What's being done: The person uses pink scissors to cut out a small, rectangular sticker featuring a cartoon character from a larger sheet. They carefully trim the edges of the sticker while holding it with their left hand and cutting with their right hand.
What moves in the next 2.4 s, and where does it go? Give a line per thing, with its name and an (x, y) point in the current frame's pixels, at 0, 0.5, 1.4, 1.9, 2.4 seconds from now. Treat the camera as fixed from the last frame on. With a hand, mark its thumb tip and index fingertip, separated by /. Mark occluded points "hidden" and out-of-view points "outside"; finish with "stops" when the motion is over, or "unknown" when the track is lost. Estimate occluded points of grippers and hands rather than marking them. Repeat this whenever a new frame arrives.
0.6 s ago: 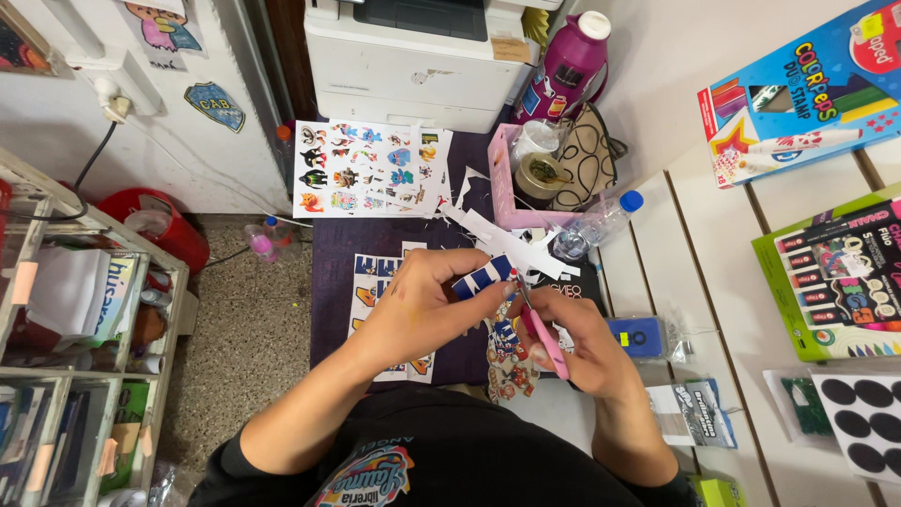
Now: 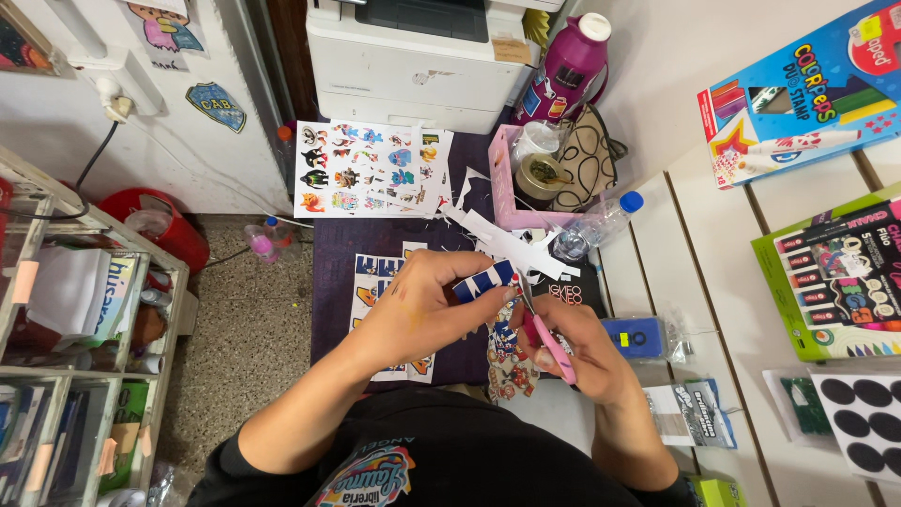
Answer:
pink scissors: (543, 331) (542, 329) (540, 325) (540, 328) (535, 303)
small blue and white sticker piece: (483, 280) (485, 281) (489, 280) (491, 280) (496, 260)
left hand: (492, 291)/(496, 300) (495, 291)/(500, 299) (501, 291)/(503, 301) (500, 287)/(508, 298) (508, 266)/(515, 279)
right hand: (534, 357)/(516, 341) (534, 352)/(517, 334) (531, 347)/(516, 337) (531, 351)/(515, 342) (530, 325)/(501, 317)

